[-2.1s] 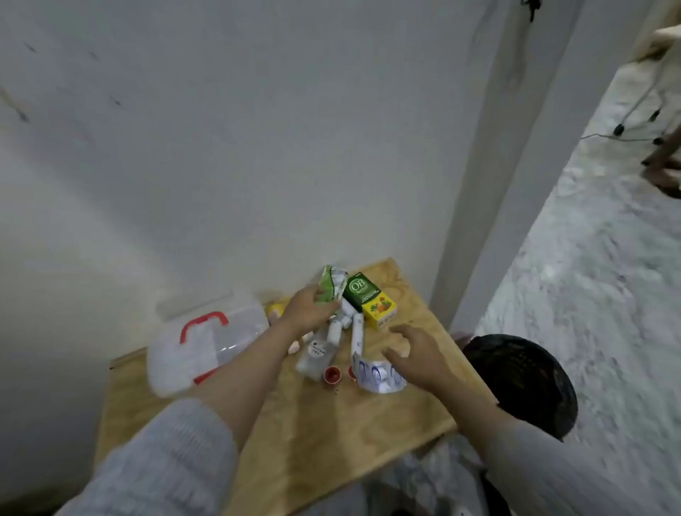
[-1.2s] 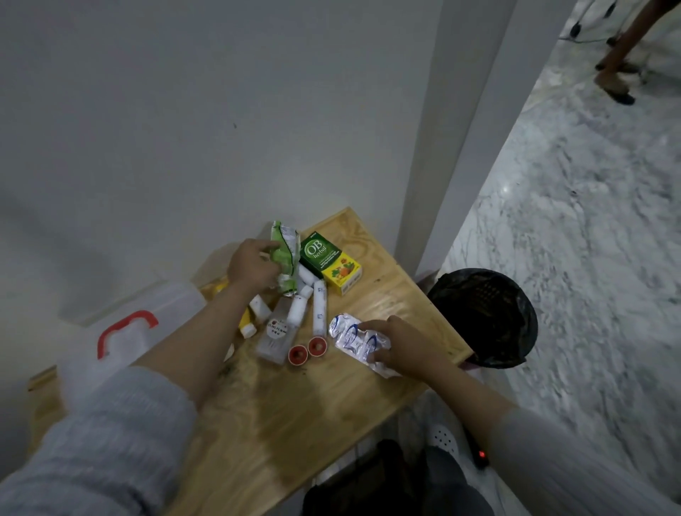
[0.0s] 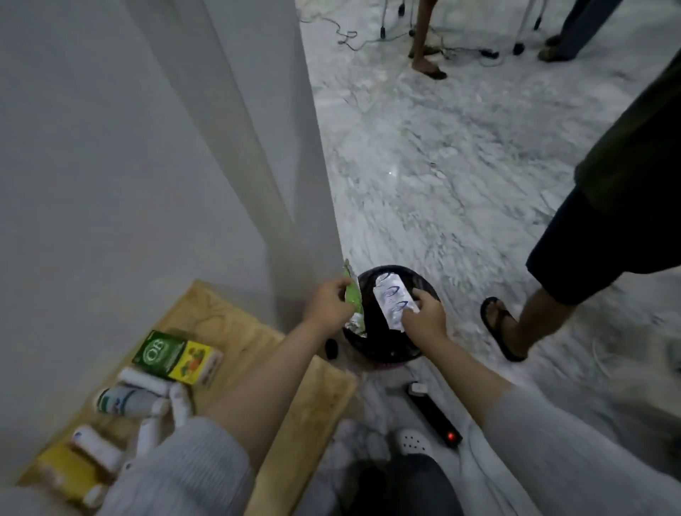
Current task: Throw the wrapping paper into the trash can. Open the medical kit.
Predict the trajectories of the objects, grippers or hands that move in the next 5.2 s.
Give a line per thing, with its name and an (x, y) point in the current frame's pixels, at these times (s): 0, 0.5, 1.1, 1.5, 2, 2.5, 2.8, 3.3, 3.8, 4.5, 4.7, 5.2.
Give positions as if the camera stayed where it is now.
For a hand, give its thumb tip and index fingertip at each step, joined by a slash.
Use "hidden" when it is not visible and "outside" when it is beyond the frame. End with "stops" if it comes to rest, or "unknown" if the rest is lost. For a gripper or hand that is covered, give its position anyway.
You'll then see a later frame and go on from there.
white and blue wrapper: (394, 299) (381, 332) (381, 332) hidden hidden hidden hidden hidden hidden hidden hidden hidden
left hand: (350, 309)/(352, 284) (381, 297)/(372, 281) (254, 290)/(232, 265) outside outside outside outside outside outside outside outside outside
right hand: (409, 309)/(413, 293) (416, 306)/(424, 292) (297, 286)/(307, 258) (59, 415)/(49, 371) outside outside outside outside outside outside outside (91, 415)/(76, 397)

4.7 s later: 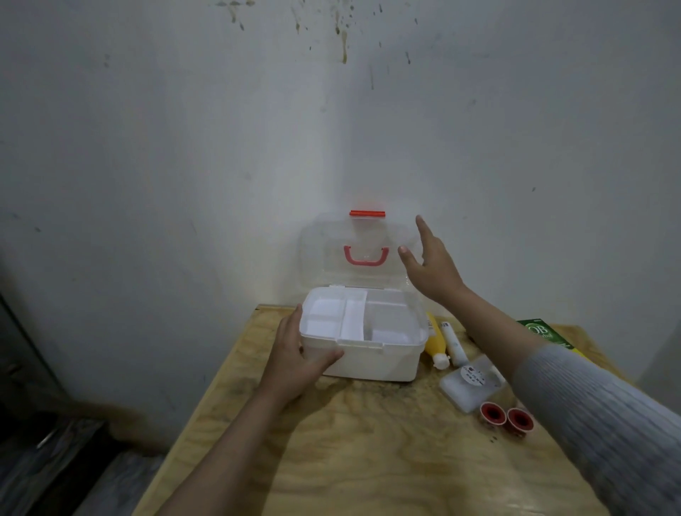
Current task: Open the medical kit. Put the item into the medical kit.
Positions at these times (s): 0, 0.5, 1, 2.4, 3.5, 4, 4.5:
green and yellow medicine box: (550, 336) (550, 336) (556, 354) (373, 322) (375, 328) stops
flat clear bottle with round label: (472, 384) (472, 384) (472, 384) (472, 384) (472, 384) (469, 379) (476, 318)
left hand: (344, 349)/(311, 302) (339, 338)/(304, 307) (335, 339)/(301, 309) (340, 338)/(303, 306) (333, 338)/(299, 308) stops
right hand: (401, 247)/(420, 216) (511, 313)/(509, 297) (555, 366)/(569, 354) (376, 327)/(380, 318) (501, 375)/(488, 347) (493, 390)/(458, 361) (486, 338)/(476, 304)

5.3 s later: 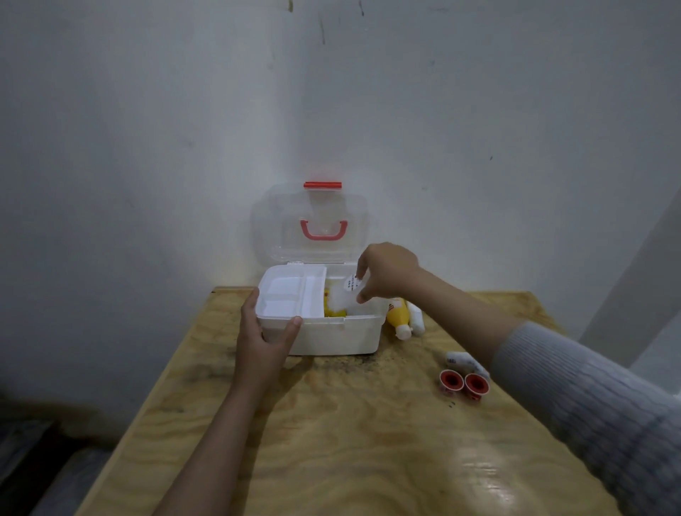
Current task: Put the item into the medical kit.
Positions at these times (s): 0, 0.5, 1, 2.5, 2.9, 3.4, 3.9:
flat clear bottle with round label: (349, 291) (334, 295) (344, 299) hidden hidden hidden hidden
white bottle with green label: (452, 310) (452, 310) (452, 310) (452, 311) (444, 282) (355, 299) (336, 301)
right hand: (352, 300)/(358, 276) (324, 306)/(342, 287) (335, 303)/(345, 287) (474, 331)/(474, 322) (464, 291)/(465, 280) (360, 293)/(359, 278) (342, 298)/(333, 283)

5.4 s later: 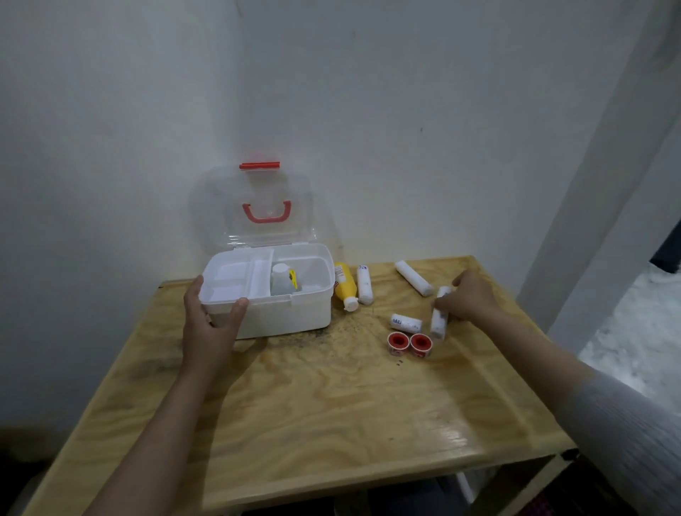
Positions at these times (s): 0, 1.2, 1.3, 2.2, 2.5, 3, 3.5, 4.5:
pair of long white gauze rolls: (434, 301) (398, 271) (397, 272) (321, 247) (306, 265) (308, 267) (313, 256) (313, 256)
yellow bottle with white cap: (345, 285) (345, 285) (345, 285) (345, 285) (345, 285) (345, 285) (345, 285) (370, 238)
right hand: (434, 304)/(454, 287) (405, 287)/(410, 278) (407, 290)/(412, 280) (345, 251)/(340, 242) (323, 262)/(315, 259) (317, 266)/(311, 254) (361, 280)/(363, 273) (404, 232)/(403, 225)

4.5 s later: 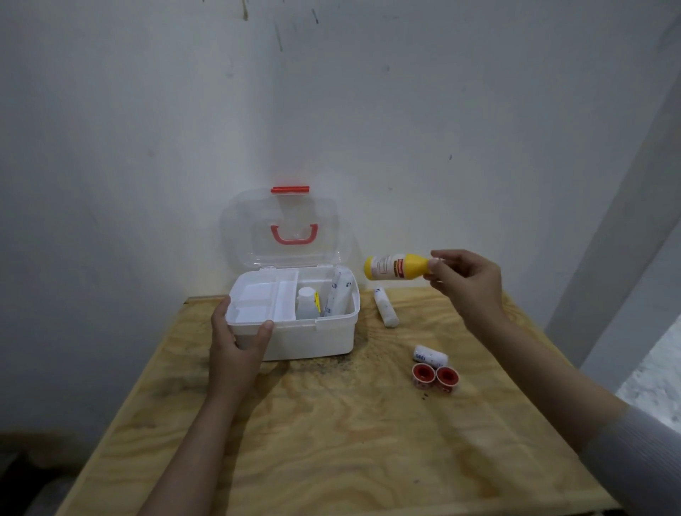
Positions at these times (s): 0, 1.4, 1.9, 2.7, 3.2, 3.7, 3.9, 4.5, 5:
yellow bottle with white cap: (399, 267) (339, 303) stops
pair of red tape rolls: (435, 377) (435, 376) (426, 375) (421, 367) (309, 244) (257, 288) (251, 291) (254, 286) (254, 286)
short white gauze roll: (430, 356) (430, 356) (430, 356) (430, 356) (430, 356) (430, 356) (430, 356) (430, 356) (405, 330)
left hand: (267, 322)/(227, 296) (268, 302)/(230, 273) (270, 306)/(237, 279) (272, 307)/(236, 279) (269, 311)/(236, 279) (271, 310)/(233, 278) (272, 309)/(232, 278) (268, 311)/(237, 282) (266, 309)/(235, 280)
right hand: (432, 262)/(432, 254) (433, 385)/(432, 367) (426, 380)/(418, 370) (429, 375)/(415, 365) (323, 251)/(310, 244) (264, 280)/(251, 282) (259, 285)/(246, 286) (390, 310)/(380, 307) (407, 335)/(410, 332)

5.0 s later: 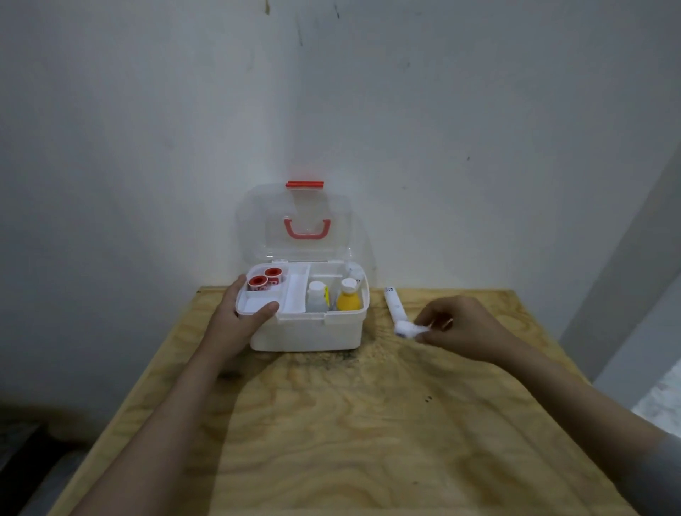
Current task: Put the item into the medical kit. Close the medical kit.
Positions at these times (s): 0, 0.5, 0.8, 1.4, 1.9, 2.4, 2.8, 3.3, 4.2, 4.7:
medical kit with clear lid and red handle: (305, 288) (304, 292) (303, 291) (305, 286) (304, 285) (302, 288) (302, 288) (303, 286) (300, 301) (298, 302)
short white gauze roll: (412, 331) (268, 288) (259, 303) (259, 303) (259, 303) (259, 303) (259, 303) (259, 303) hidden hidden
long white gauze roll: (396, 305) (396, 305) (396, 305) (393, 306) (391, 269) (293, 262) (290, 290) (290, 287) hidden hidden
left hand: (275, 302)/(246, 272) (278, 301)/(256, 269) (277, 303)/(253, 269) (276, 303)/(253, 271) (276, 305)/(252, 271) (276, 303)/(254, 270) (277, 305)/(253, 271) (276, 303)/(253, 271) (272, 283)/(261, 273) (272, 288)/(259, 273)
right hand: (414, 336)/(417, 333) (274, 287)/(273, 277) (268, 297)/(264, 290) (394, 300)/(395, 298) (393, 273)/(395, 268) (292, 266)/(293, 263) (296, 286)/(300, 286) (328, 212)/(336, 188) (331, 289)/(335, 280) (310, 300)/(312, 272)

